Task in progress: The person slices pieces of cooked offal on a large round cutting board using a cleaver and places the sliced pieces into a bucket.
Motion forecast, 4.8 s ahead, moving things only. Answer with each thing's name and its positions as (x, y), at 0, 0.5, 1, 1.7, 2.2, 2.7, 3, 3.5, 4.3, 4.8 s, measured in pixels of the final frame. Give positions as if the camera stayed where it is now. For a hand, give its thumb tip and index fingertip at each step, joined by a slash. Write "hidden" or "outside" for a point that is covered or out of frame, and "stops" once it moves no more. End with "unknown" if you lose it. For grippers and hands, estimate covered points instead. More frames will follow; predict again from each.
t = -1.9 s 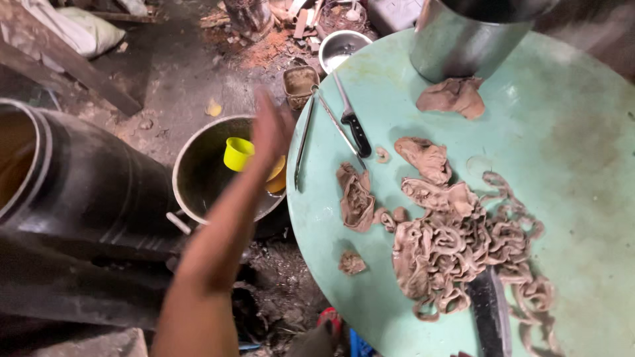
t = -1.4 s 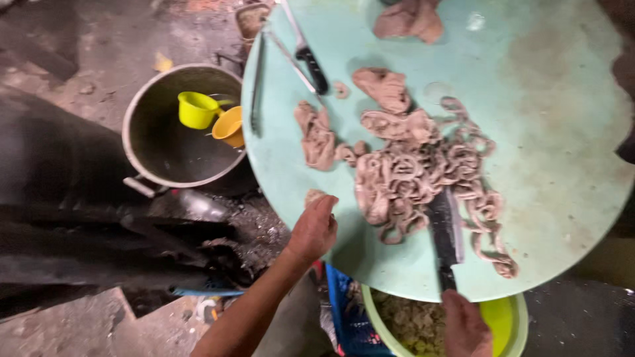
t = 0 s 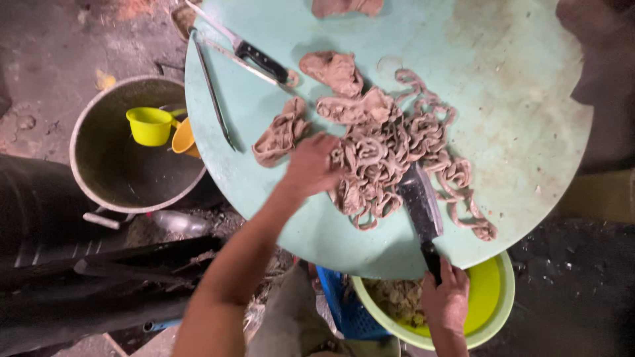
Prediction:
cleaver with black handle: (423, 215) (431, 219) (443, 225) (462, 216) (440, 212) (415, 215) (411, 209) (408, 164) (408, 141) (415, 194)
pile of cooked intestines: (402, 151) (402, 151) (402, 151) (442, 114) (431, 123) stops
oblong wrinkled offal piece: (339, 183) (340, 190) (300, 166) (321, 160) (322, 174) (351, 199) (359, 215) (316, 217) stops
large smooth stomach piece: (347, 6) (347, 6) (347, 6) (347, 6) (347, 6) (347, 6) (347, 6) (347, 6) (365, 27) (391, 250)
left hand: (336, 173)/(335, 137) (345, 182)/(347, 157) (324, 173)/(322, 142) (437, 137)/(424, 110) (368, 183)/(364, 153) (346, 220)/(341, 187) (360, 238)/(352, 210) (318, 79)/(314, 54) (345, 36)/(340, 33) (373, 247)/(377, 235)
right hand: (428, 277)/(443, 259) (424, 277)/(441, 258) (419, 279)/(435, 261) (429, 290)/(446, 272) (424, 283)/(437, 263) (411, 267)/(423, 248) (413, 264)/(424, 244) (408, 234)/(423, 223) (406, 225)/(423, 212) (416, 238)/(431, 219)

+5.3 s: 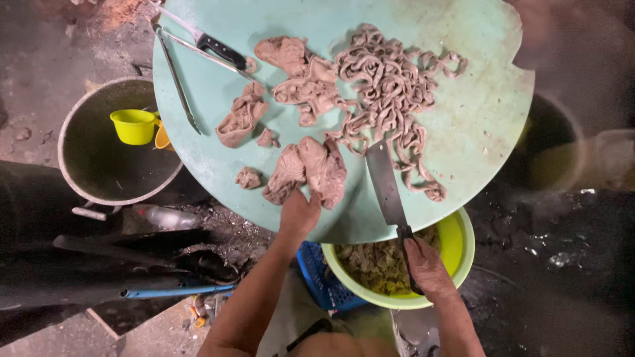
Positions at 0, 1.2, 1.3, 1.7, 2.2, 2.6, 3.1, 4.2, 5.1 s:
cleaver with black handle: (389, 196) (363, 217) (360, 216) (356, 213) (349, 181) (362, 232) (372, 238) (364, 226) (380, 215)
large smooth stomach piece: (323, 171) (342, 184) (342, 184) (344, 184) (350, 184) (380, 201) (380, 201) (344, 205) (349, 184)
long stomach half: hidden hidden hidden hidden hidden (334, 186) (328, 97) (314, 114) (314, 114)
left hand: (315, 194)/(307, 199) (334, 184)/(325, 163) (337, 193)/(331, 164) (341, 199)/(336, 170) (339, 196)/(333, 170) (339, 187)/(330, 163) (343, 117)/(335, 85) (336, 205)/(339, 188) (331, 179)/(325, 177)
right hand: (406, 245)/(407, 245) (373, 278)/(381, 269) (370, 277)/(379, 267) (362, 266)/(376, 260) (354, 239)/(365, 239) (368, 289)/(379, 287) (387, 306)/(395, 303) (372, 280)/(381, 282) (375, 276)/(383, 282)

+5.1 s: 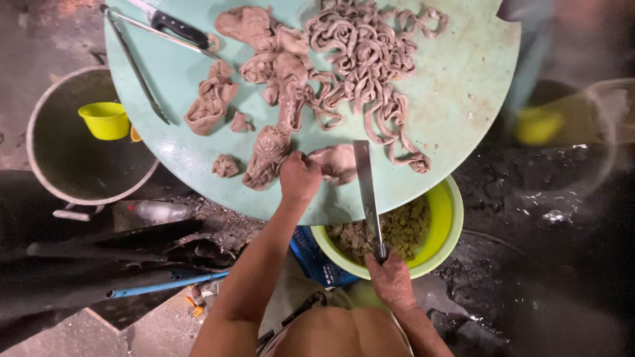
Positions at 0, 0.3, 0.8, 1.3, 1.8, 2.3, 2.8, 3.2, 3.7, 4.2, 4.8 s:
cleaver with black handle: (368, 193) (356, 192) (347, 195) (345, 182) (354, 185) (344, 195) (343, 198) (337, 203) (336, 196) (324, 182) (352, 182)
large smooth stomach piece: (334, 164) (334, 163) (337, 167) (337, 165) (334, 167) (331, 172) (324, 179) (320, 177) (317, 173) (316, 175) (325, 174)
triangular offal slice: hidden hidden hidden hidden hidden hidden hidden (354, 158) (354, 158) (354, 158) (372, 152)
narrow folded offal strip: hidden hidden hidden hidden hidden hidden hidden (331, 169) (331, 169) (331, 169) (355, 164)
left hand: (313, 161)/(307, 160) (313, 172)/(302, 169) (322, 182)/(314, 160) (323, 185)/(324, 156) (316, 181)/(305, 167) (307, 180)/(311, 171) (317, 183)/(313, 168) (319, 182)/(313, 169) (315, 180)/(307, 180) (312, 180)/(308, 177) (326, 174)/(315, 173)
right hand: (368, 256)/(376, 261) (362, 252)/(372, 250) (360, 251)/(370, 249) (359, 234)/(368, 232) (363, 249)/(369, 247) (352, 256)/(362, 255) (352, 255)/(359, 255) (349, 258)/(358, 256) (345, 257)/(354, 255) (340, 235)/(348, 228) (357, 246)/(361, 245)

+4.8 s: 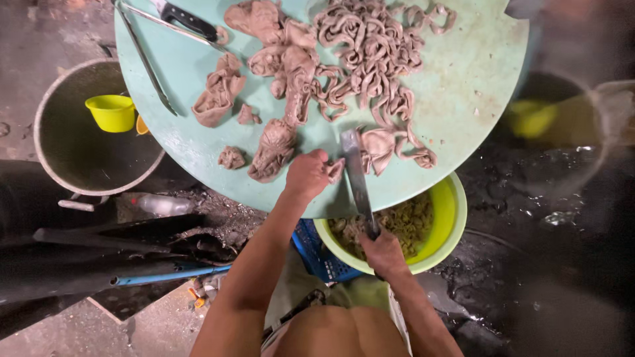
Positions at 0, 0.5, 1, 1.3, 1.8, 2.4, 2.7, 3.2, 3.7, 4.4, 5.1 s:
cleaver with black handle: (358, 178) (357, 181) (355, 179) (346, 186) (340, 165) (338, 178) (341, 176) (335, 182) (341, 183) (329, 181) (327, 188)
large smooth stomach piece: (332, 170) (327, 162) (332, 163) (330, 165) (330, 167) (327, 167) (322, 168) (321, 168) (320, 172) (316, 174) (312, 175)
left hand: (334, 169)/(323, 167) (331, 165)/(328, 166) (333, 174)/(335, 167) (334, 169)/(334, 160) (327, 176)/(330, 162) (325, 178)/(329, 169) (319, 171)/(322, 171) (320, 175)/(323, 169) (316, 175)/(321, 163) (313, 181)/(319, 174) (310, 179)/(313, 172)
right hand: (361, 241)/(366, 241) (360, 237)/(369, 239) (359, 241)/(370, 240) (354, 247)/(365, 244) (349, 222)/(360, 217) (351, 229)/(360, 225) (349, 234)/(358, 235) (349, 236)/(359, 232) (354, 243)/(365, 242) (345, 233)/(351, 229) (346, 247)/(353, 242)

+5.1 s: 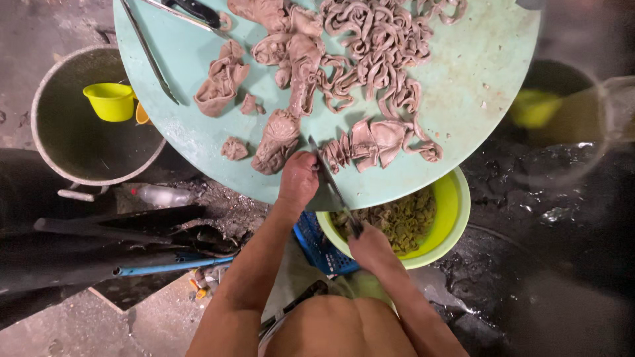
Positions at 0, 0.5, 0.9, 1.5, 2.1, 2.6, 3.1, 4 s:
cleaver with black handle: (330, 179) (340, 190) (334, 193) (324, 184) (333, 204) (326, 200) (380, 189) (394, 189)
large smooth stomach piece: (316, 167) (309, 173) (308, 171) (311, 174) (311, 169) (308, 171) (333, 158) (321, 217)
left hand: (313, 171)/(317, 164) (311, 172)/(304, 174) (309, 171)/(304, 171) (310, 175)/(309, 174) (307, 172)/(303, 171) (301, 177)/(300, 176) (346, 190)/(330, 151) (325, 213)/(321, 214)
right hand: (350, 239)/(358, 234) (359, 247)/(366, 243) (358, 252)/(364, 245) (346, 227)/(356, 220) (357, 248)/(360, 240) (356, 252)/(358, 246) (388, 256)/(395, 256) (400, 253)/(408, 256)

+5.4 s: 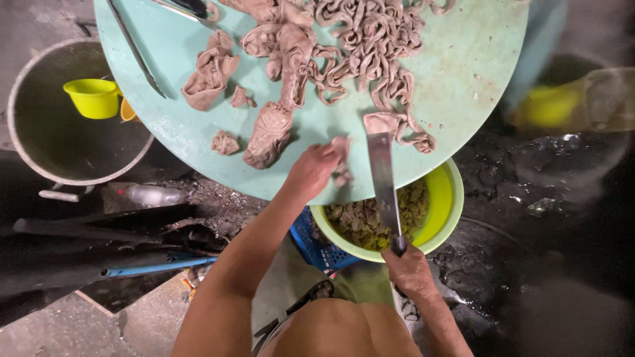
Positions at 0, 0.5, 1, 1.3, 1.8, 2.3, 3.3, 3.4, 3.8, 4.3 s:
cleaver with black handle: (385, 185) (358, 186) (339, 197) (336, 181) (328, 184) (332, 183) (325, 194) (323, 200) (312, 180) (388, 195)
narrow folded offal strip: (340, 159) (311, 163) (305, 167) (306, 167) (302, 167) (302, 171) (301, 174) (299, 174) (298, 174) (323, 165)
left hand: (327, 165)/(336, 159) (309, 173)/(312, 167) (308, 185)/(312, 178) (307, 188)/(313, 179) (306, 193)/(312, 187) (306, 194)/(309, 186) (304, 188)/(304, 179) (304, 187)/(304, 180) (301, 186)/(303, 183) (346, 176)/(335, 159)
right hand: (384, 252)/(392, 259) (365, 251)/(375, 253) (359, 250)/(366, 246) (356, 238)/(365, 235) (350, 237)/(359, 236) (346, 244)/(355, 243) (346, 250)/(355, 248) (344, 252)/(352, 250) (329, 233)/(337, 230) (388, 262)/(393, 266)

